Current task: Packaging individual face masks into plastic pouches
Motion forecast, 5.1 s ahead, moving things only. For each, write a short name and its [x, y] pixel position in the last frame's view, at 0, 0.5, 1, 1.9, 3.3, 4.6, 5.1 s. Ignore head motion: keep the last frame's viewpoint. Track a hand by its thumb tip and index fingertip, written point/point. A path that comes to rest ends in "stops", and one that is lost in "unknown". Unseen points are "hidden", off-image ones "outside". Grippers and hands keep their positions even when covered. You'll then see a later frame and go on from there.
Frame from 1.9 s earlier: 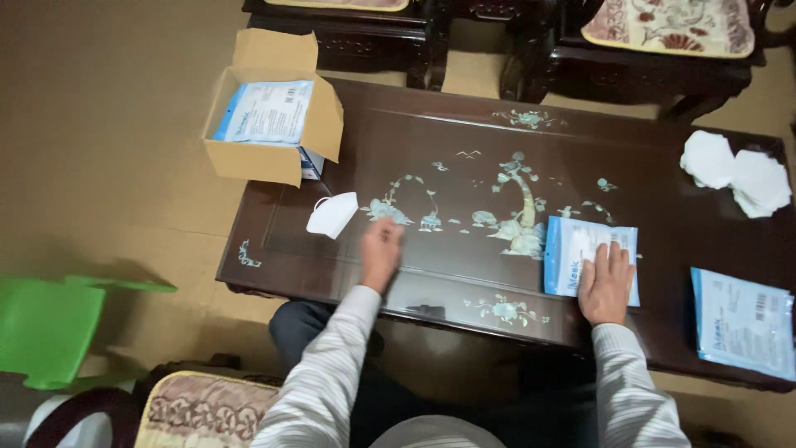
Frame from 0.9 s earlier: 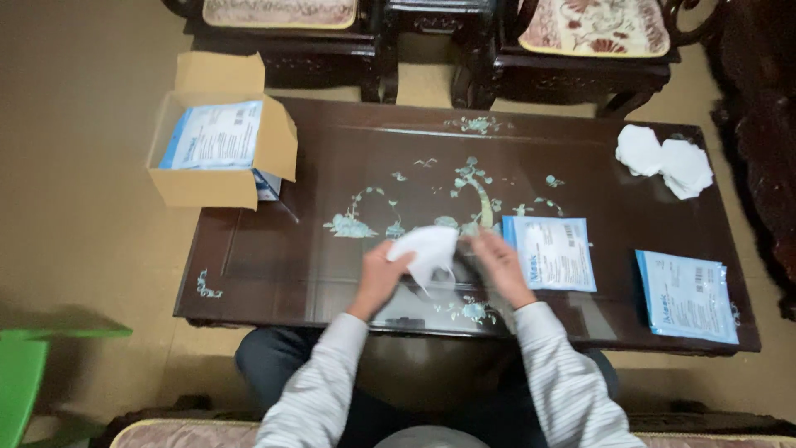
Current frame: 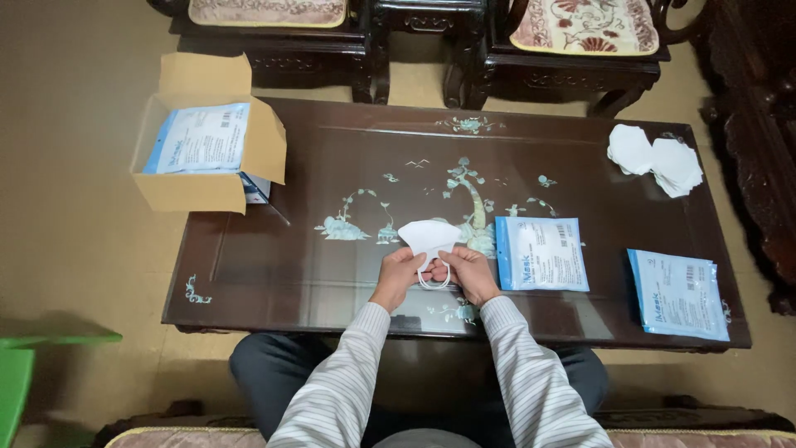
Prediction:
white face mask: [429, 239] [424, 260] [423, 254] [425, 257] hidden hidden hidden
blue and white plastic pouch: [542, 254] [542, 254] [542, 254] [539, 252] [441, 250] [381, 190] [211, 130]
left hand: [426, 253]/[425, 254] [405, 241]/[418, 243] [422, 248]/[419, 248] [423, 250]/[420, 251] [454, 251]/[441, 250] [337, 205]/[336, 209] [168, 127]/[164, 134]
right hand: [436, 253]/[437, 257] [441, 253]/[444, 247] [481, 237]/[486, 233] [503, 253]/[517, 245] [453, 259]/[462, 236] [476, 256]/[491, 240] [479, 260]/[495, 241]

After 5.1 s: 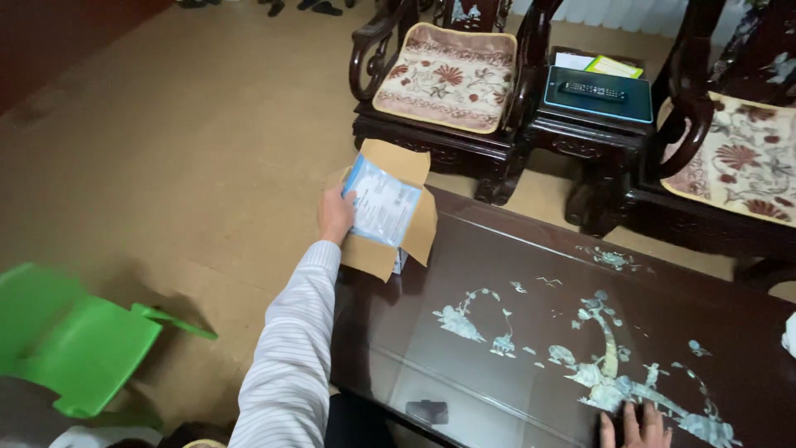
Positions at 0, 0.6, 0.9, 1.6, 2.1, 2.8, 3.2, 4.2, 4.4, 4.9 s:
stack of white face masks: [790, 336] [790, 336] [790, 336] [790, 336] [761, 344] [702, 403] [617, 384] [411, 299] [414, 299] [408, 304]
left hand: [351, 194]/[346, 198] [385, 235]/[380, 203] [388, 225]/[375, 199] [507, 349]/[491, 321] [507, 347]/[491, 320] [501, 349]/[486, 323] [561, 390]/[523, 352] [410, 305]/[383, 294] [408, 302]/[396, 299] [528, 354]/[522, 354]
right hand: [600, 414]/[627, 401] [604, 417]/[630, 400] [601, 415]/[622, 404] outside [776, 355]/[777, 367] [709, 411]/[739, 417] [613, 384]/[631, 381] [618, 429]/[656, 416] [618, 428]/[655, 416] [556, 379]/[558, 380]

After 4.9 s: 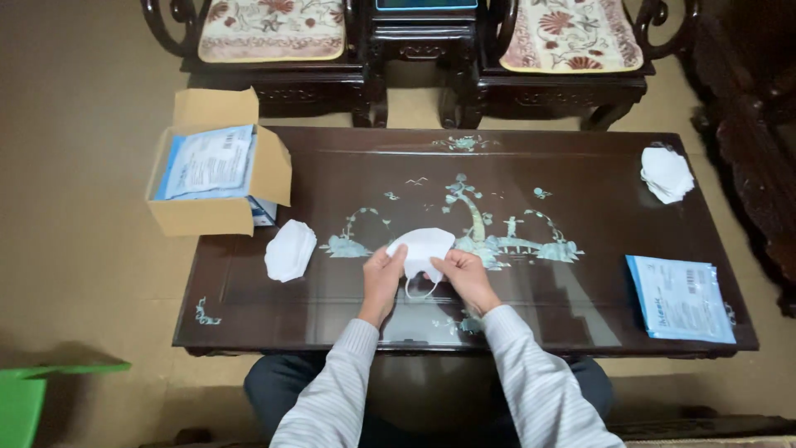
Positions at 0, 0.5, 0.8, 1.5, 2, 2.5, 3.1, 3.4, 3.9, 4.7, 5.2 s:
white face mask: [422, 250] [433, 245] [434, 242] [438, 258] [435, 251] [433, 275] stops
blue and white plastic pouch: [680, 299] [680, 299] [680, 299] [680, 299] [680, 299] [680, 299] [680, 299] [680, 299] [683, 299] [528, 252] [531, 251]
left hand: [405, 249]/[403, 253] [426, 256]/[424, 260] [429, 258]/[427, 261] [424, 265]/[423, 264] [420, 264]/[417, 263] [424, 277]/[424, 268] [413, 256]/[423, 260] [423, 264]/[420, 262] stops
right hand: [430, 260]/[432, 261] [444, 251]/[447, 259] [443, 256]/[447, 261] [430, 256]/[438, 252] [434, 265]/[444, 275] [448, 270]/[443, 266] [441, 269]/[449, 262] [545, 259]/[554, 252] [644, 298]/[648, 294] [495, 266]/[507, 251] [500, 267]/[507, 254]

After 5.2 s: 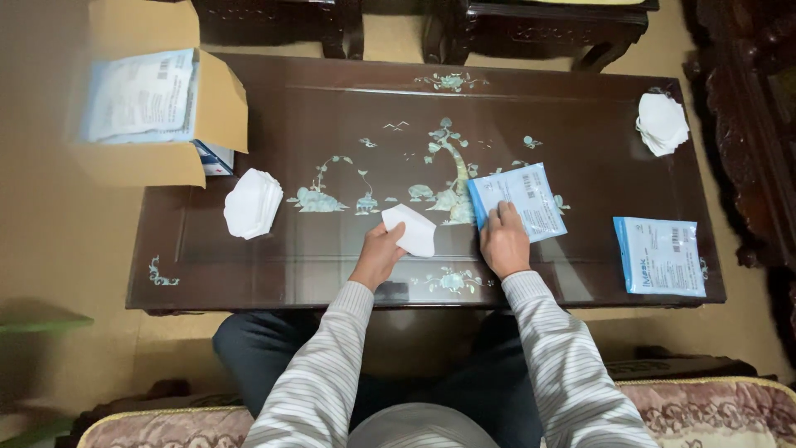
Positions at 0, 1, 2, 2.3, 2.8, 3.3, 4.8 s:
blue and white plastic pouch: [517, 205] [428, 215] [435, 217] [436, 217] [439, 221] [521, 214] [537, 214]
left hand: [405, 221]/[403, 220] [401, 207]/[406, 212] [431, 219]/[422, 220] [421, 221]/[415, 225] [380, 211]/[372, 208] [376, 218]/[373, 217] [256, 217]/[228, 213]
right hand: [484, 221]/[491, 208] [435, 222]/[444, 201] [432, 225]/[439, 202] [431, 226]/[438, 202] [418, 229]/[433, 204] [512, 219]/[523, 200] [516, 214]/[532, 200]

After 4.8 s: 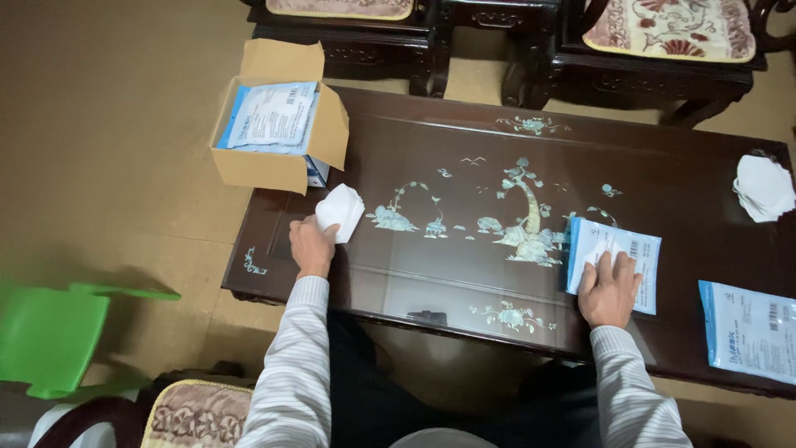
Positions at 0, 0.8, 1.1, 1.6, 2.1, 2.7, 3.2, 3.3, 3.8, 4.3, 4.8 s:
blue and white plastic pouch: [613, 265] [613, 265] [613, 265] [613, 265] [613, 265] [613, 265] [613, 265] [610, 266] [584, 258] [515, 259] [513, 258]
white face mask: hidden hidden [347, 205] [474, 239] [476, 236] [468, 258] [470, 252] [472, 252] [484, 259] [481, 259] hidden
left hand: [337, 228]/[314, 220] [337, 226]/[316, 214] [339, 214]/[335, 213] [467, 238]/[464, 240] [473, 248]/[469, 248] [452, 241]/[465, 241] [468, 249]/[461, 244] [470, 250]/[463, 245] [481, 253]/[477, 251] [485, 257]/[477, 256] [508, 253]/[486, 249]
right hand: [587, 261]/[606, 250] [587, 263]/[606, 251] [595, 262]/[632, 250] [484, 243]/[482, 246] [481, 252]/[480, 255] [484, 254]/[487, 249] [585, 252]/[592, 244] [578, 257]/[592, 251] [547, 269]/[550, 268] [493, 274]/[496, 270] [510, 262]/[524, 239]

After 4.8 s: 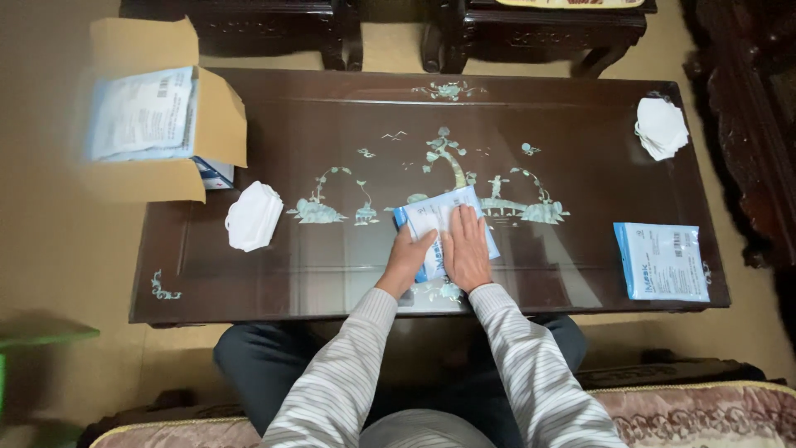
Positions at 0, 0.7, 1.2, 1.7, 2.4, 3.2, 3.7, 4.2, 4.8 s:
blue and white plastic pouch: [445, 231] [446, 228] [448, 231] [494, 225] [533, 218] stops
white face mask: hidden hidden hidden hidden hidden hidden [338, 206] [410, 210] [410, 207]
left hand: [441, 227]/[420, 225] [434, 229]/[428, 231] [431, 236]/[417, 246] [383, 231]/[377, 224] [354, 220]/[349, 214] [259, 229]/[232, 226] [327, 216]/[319, 217] [406, 224]/[404, 225] [405, 225]/[403, 225]
right hand: [445, 235]/[455, 209] [442, 236]/[450, 211] [434, 239]/[442, 214] [474, 228]/[484, 206] [517, 217]/[528, 198] [515, 215]/[527, 197] [514, 215]/[537, 197] [416, 215]/[418, 226] [413, 223]/[414, 228]

